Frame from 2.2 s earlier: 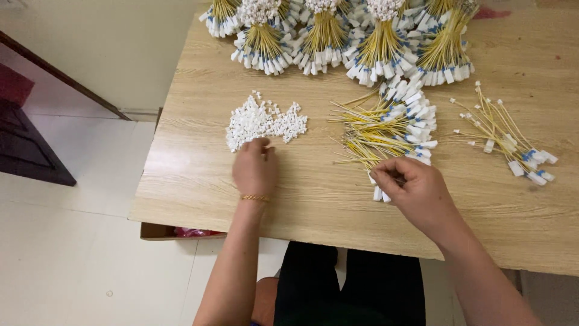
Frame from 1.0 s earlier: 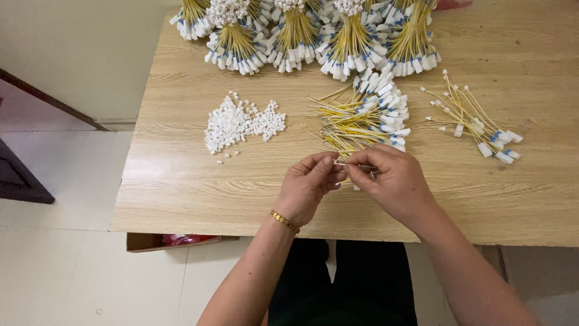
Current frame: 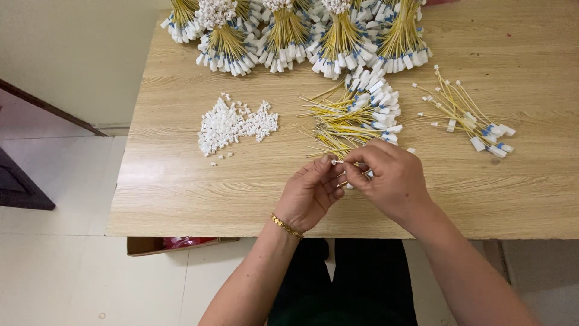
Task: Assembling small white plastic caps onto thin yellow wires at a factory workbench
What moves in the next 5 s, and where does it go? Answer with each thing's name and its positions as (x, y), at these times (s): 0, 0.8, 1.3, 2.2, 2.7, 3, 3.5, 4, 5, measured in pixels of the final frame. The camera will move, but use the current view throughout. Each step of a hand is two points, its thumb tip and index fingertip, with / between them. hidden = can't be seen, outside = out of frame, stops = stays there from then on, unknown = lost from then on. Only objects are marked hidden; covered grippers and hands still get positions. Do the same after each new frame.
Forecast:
yellow wire with white connector: (360, 165) (351, 169) (358, 164) (361, 169) (441, 123) (453, 140) stops
small white plastic cap: (335, 162) (330, 160) (332, 161) (341, 161) (420, 116) stops
left hand: (327, 158)/(336, 159) (323, 157)/(329, 154) (323, 160)/(330, 156) (334, 163)/(337, 159) (322, 160)/(323, 152) (344, 152)/(343, 143) (351, 153)/(349, 148) (350, 148)/(357, 149) (333, 150)/(330, 154)
right hand: (346, 161)/(347, 163) (337, 164)/(335, 166) (344, 162)/(345, 163) (347, 162)/(349, 166) (423, 121)/(428, 116) (376, 146)/(374, 139) (363, 149)/(365, 144) (364, 149)/(361, 130) (344, 145)/(342, 145)

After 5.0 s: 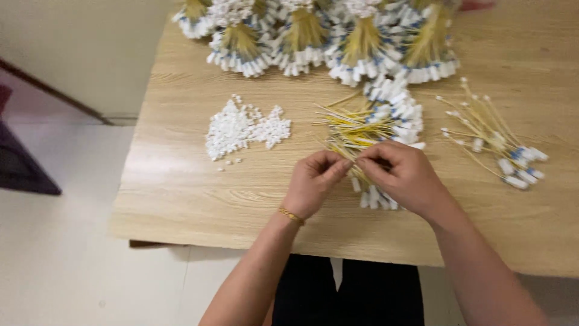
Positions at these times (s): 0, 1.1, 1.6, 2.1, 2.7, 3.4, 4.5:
small white plastic cap: hidden (282, 150) (343, 158) (349, 159) (351, 159) (354, 160) (356, 162)
left hand: (349, 164)/(347, 168) (282, 152)/(285, 148) (335, 152)/(343, 149) (340, 154)/(348, 151) (343, 154)/(351, 151) (346, 157)/(353, 154) (347, 159)/(353, 157)

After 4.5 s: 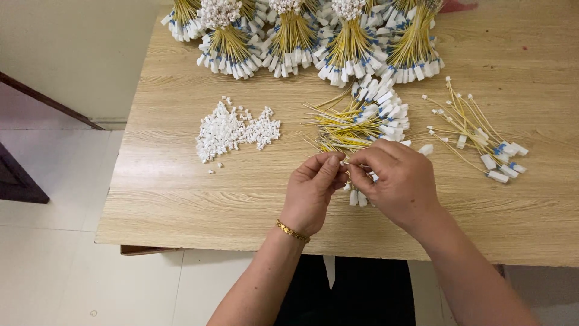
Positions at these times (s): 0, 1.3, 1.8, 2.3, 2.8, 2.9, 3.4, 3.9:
yellow wire with white connector: (366, 168) (367, 167) (367, 168) (364, 169) (364, 170) (364, 170) (365, 171) (459, 140)
small white plastic cap: (344, 161) (339, 161) (341, 162) (341, 165) (342, 166) (342, 165) (347, 166) (430, 129)
left hand: (335, 159)/(341, 157) (330, 158)/(337, 155) (332, 160)/(338, 157) (334, 162)/(339, 159) (333, 161)/(340, 158) (334, 161)/(340, 159) (338, 162)/(342, 157) (343, 185)/(346, 178)
right hand: (352, 160)/(352, 164) (354, 160)/(355, 165) (357, 160)/(357, 166) (358, 163)/(360, 169) (359, 163)/(362, 170) (360, 163)/(363, 170) (355, 165)/(362, 167) (436, 128)/(436, 119)

